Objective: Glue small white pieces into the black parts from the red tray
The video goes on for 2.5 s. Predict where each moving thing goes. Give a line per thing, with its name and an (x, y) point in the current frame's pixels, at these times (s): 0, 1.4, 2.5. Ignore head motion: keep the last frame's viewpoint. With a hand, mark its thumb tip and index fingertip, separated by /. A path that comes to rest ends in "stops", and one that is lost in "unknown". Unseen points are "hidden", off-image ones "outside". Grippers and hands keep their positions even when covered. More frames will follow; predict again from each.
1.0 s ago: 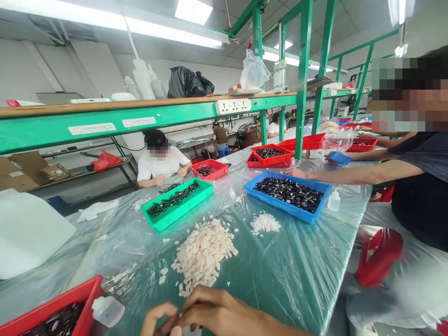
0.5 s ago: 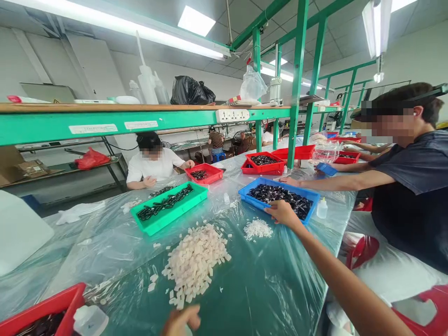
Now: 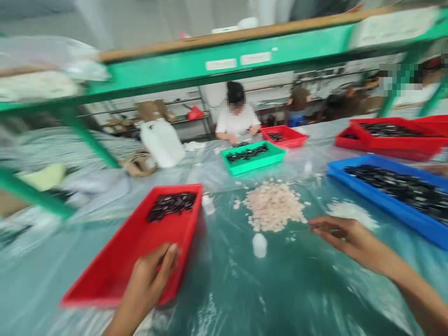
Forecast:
small translucent glue bottle: (260, 245) (259, 233) (276, 249)
glossy black plastic part: hidden (236, 235) (241, 242)
left hand: (179, 249)/(178, 262) (241, 238)/(240, 235) (240, 246)/(246, 237)
right hand: (310, 229)/(304, 226) (257, 241)/(254, 225) (266, 250)/(259, 232)

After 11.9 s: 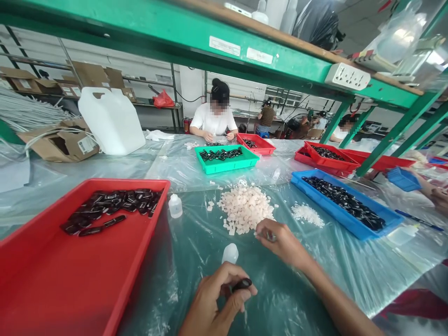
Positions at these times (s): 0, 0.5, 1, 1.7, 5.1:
glossy black plastic part: (242, 285) (233, 284) (227, 285) (229, 294) (237, 301)
small white plastic piece: hidden (243, 278) (238, 279) (239, 290) hidden
left hand: (246, 287)/(250, 290) (242, 279)/(240, 295) (238, 278)/(238, 296) (245, 293)/(235, 297) (239, 300)/(241, 298)
right hand: (253, 237)/(254, 235) (247, 283)/(242, 282) (243, 291)/(239, 299) (260, 239)/(262, 243) (250, 304)/(244, 293)

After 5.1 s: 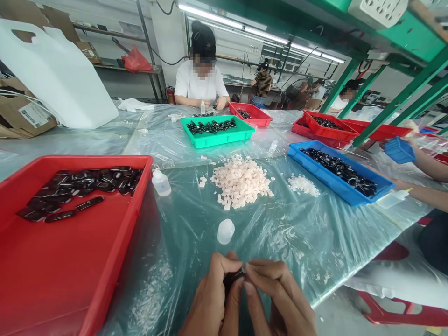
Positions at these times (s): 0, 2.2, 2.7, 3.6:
small translucent glue bottle: (225, 231) (225, 231) (227, 224) (242, 215)
glossy black plastic part: hidden hidden (207, 237) (212, 220)
left hand: (236, 276)/(238, 271) (109, 196)/(107, 184) (214, 234)/(209, 237) (216, 222)/(222, 209)

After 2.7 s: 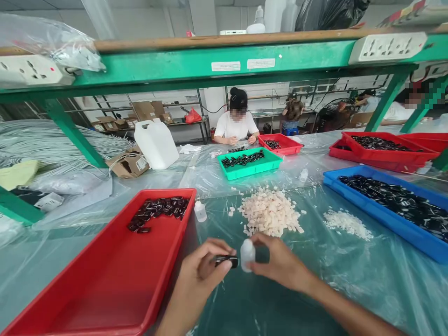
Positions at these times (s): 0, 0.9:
small translucent glue bottle: (248, 255) (264, 253)
glossy black plastic part: (225, 260) (233, 248)
left hand: (230, 259)/(227, 261) (237, 250)/(241, 239)
right hand: (246, 261)/(248, 249) (261, 251)/(255, 237)

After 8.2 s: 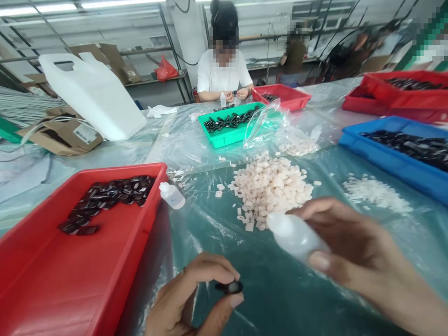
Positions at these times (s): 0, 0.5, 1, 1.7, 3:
small translucent glue bottle: (298, 237) (259, 259) stops
small white plastic piece: hidden hidden hidden (263, 334) (262, 316)
right hand: (302, 253)/(297, 226) (275, 289)/(263, 250) (313, 213)/(312, 208) outside (370, 205)/(366, 200)

